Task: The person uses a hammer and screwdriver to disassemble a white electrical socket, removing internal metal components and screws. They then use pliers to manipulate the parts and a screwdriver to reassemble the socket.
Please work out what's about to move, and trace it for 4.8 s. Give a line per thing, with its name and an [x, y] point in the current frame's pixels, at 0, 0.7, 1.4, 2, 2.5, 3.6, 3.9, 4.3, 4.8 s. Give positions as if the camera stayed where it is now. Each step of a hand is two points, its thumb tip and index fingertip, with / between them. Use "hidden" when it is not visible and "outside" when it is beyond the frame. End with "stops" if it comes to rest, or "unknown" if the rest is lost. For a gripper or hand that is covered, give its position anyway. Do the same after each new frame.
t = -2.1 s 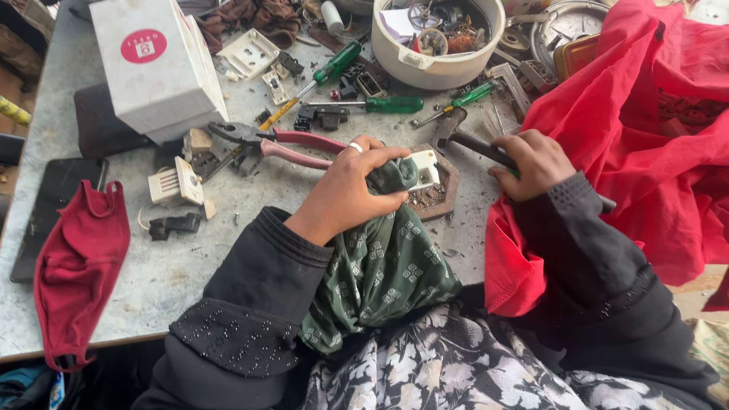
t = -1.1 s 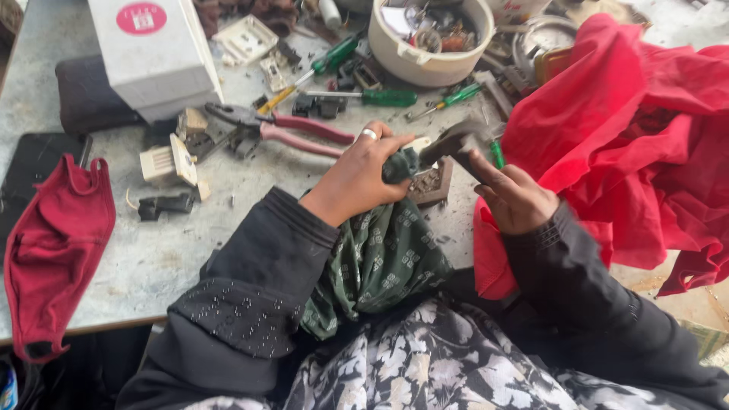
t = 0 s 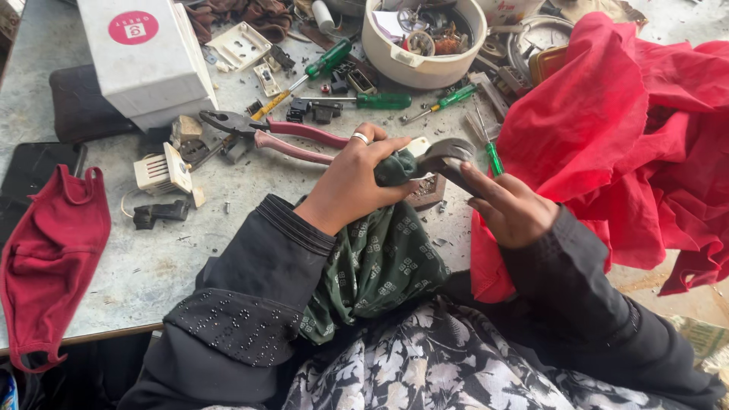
hammer: [465, 174] [457, 164] [500, 162] [498, 167] [493, 167] [636, 157] [577, 160] [573, 157] [688, 127]
white electrical socket: [417, 149] [395, 147] [398, 117] [402, 107] [422, 153] [413, 181] [411, 175] stops
green patterned cloth: [371, 262] [367, 240] [373, 263] stops
left hand: [414, 191]/[411, 137] [354, 119]/[361, 98] [362, 142]/[389, 97] [391, 119]/[386, 113] [397, 146]/[408, 135] [410, 200]/[418, 141] [408, 195]/[415, 124] [404, 197]/[408, 120] [402, 189]/[404, 110]
right hand: [485, 210]/[469, 166] [468, 197]/[462, 159] [507, 187]/[513, 148] [493, 193]/[504, 152] [488, 190]/[499, 149] [599, 195]/[642, 156] [544, 185]/[558, 146] [508, 214]/[489, 172] [567, 185]/[583, 130]

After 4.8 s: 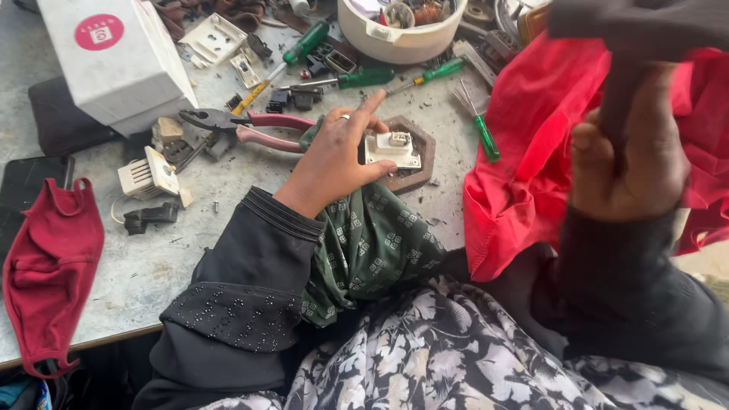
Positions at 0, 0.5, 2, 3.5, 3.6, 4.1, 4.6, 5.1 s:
hammer: [627, 68] [462, 111] [508, 94] stops
white electrical socket: [392, 150] [392, 152] [378, 123] [323, 114] [317, 113] [322, 107] [328, 115] [328, 123]
small green screwdriver with yellow collar: [428, 76] [428, 76] [428, 76] [428, 55] [409, 79] [396, 115] [394, 134] [386, 155]
left hand: [390, 170]/[380, 92] [391, 171]/[392, 130] [380, 124]/[377, 92] [286, 83]/[325, 88] [275, 80]/[320, 85] [287, 82]/[326, 80] [311, 84]/[331, 78] [307, 86]/[341, 100]
right hand: [545, 146]/[552, 88] [499, 158]/[457, 97] [403, 142]/[404, 113] [462, 58]/[457, 44] [453, 84]/[435, 64] [417, 118]/[402, 87] [412, 146]/[378, 125] [407, 169]/[374, 142]

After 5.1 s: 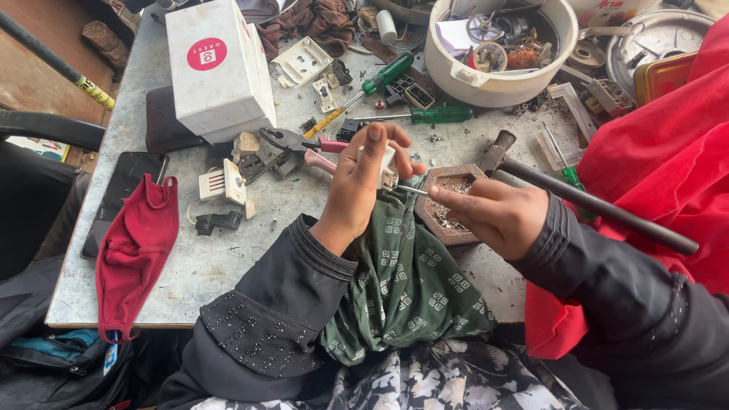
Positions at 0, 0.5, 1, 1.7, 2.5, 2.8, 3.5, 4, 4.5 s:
white electrical socket: [385, 167] [377, 167] [386, 173] [383, 164] [395, 174] [398, 177] [386, 176] [378, 170] [391, 179]
small green screwdriver with yellow collar: [444, 199] [447, 203] [444, 208] [448, 194] [442, 201] [456, 207] [444, 208] [470, 187] [474, 181]
left hand: [370, 129]/[404, 141] [341, 111]/[412, 129] [371, 127]/[410, 152] [368, 124]/[396, 139] [392, 142]/[405, 148] [394, 145]/[409, 151] [372, 130]/[399, 144] [349, 118]/[406, 130] [386, 135]/[421, 134]
right hand: [464, 221]/[430, 191] [470, 223]/[442, 193] [467, 227]/[438, 203] [470, 217]/[433, 191] [458, 223]/[430, 195] [455, 223]/[437, 197] [465, 215]/[439, 204] [486, 209]/[465, 183] [481, 193]/[470, 176]

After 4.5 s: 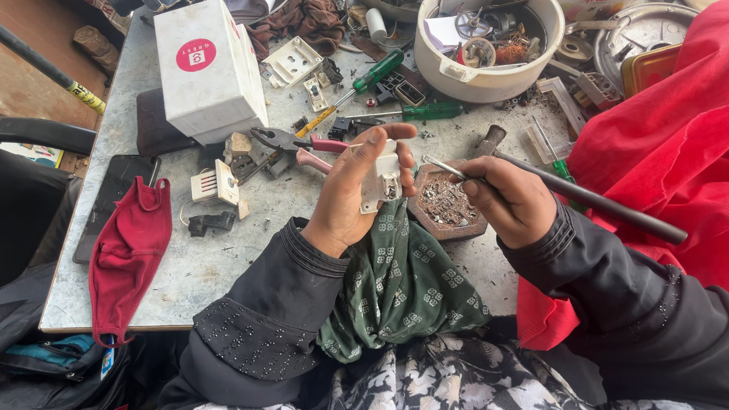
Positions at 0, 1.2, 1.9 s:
small green screwdriver with yellow collar: [465, 177] [434, 175] [502, 133]
left hand: [376, 133]/[411, 131] [424, 172]/[431, 166] [371, 136]/[383, 120]
right hand: [471, 188]/[460, 172] [451, 198]/[444, 171] [507, 138]/[505, 121]

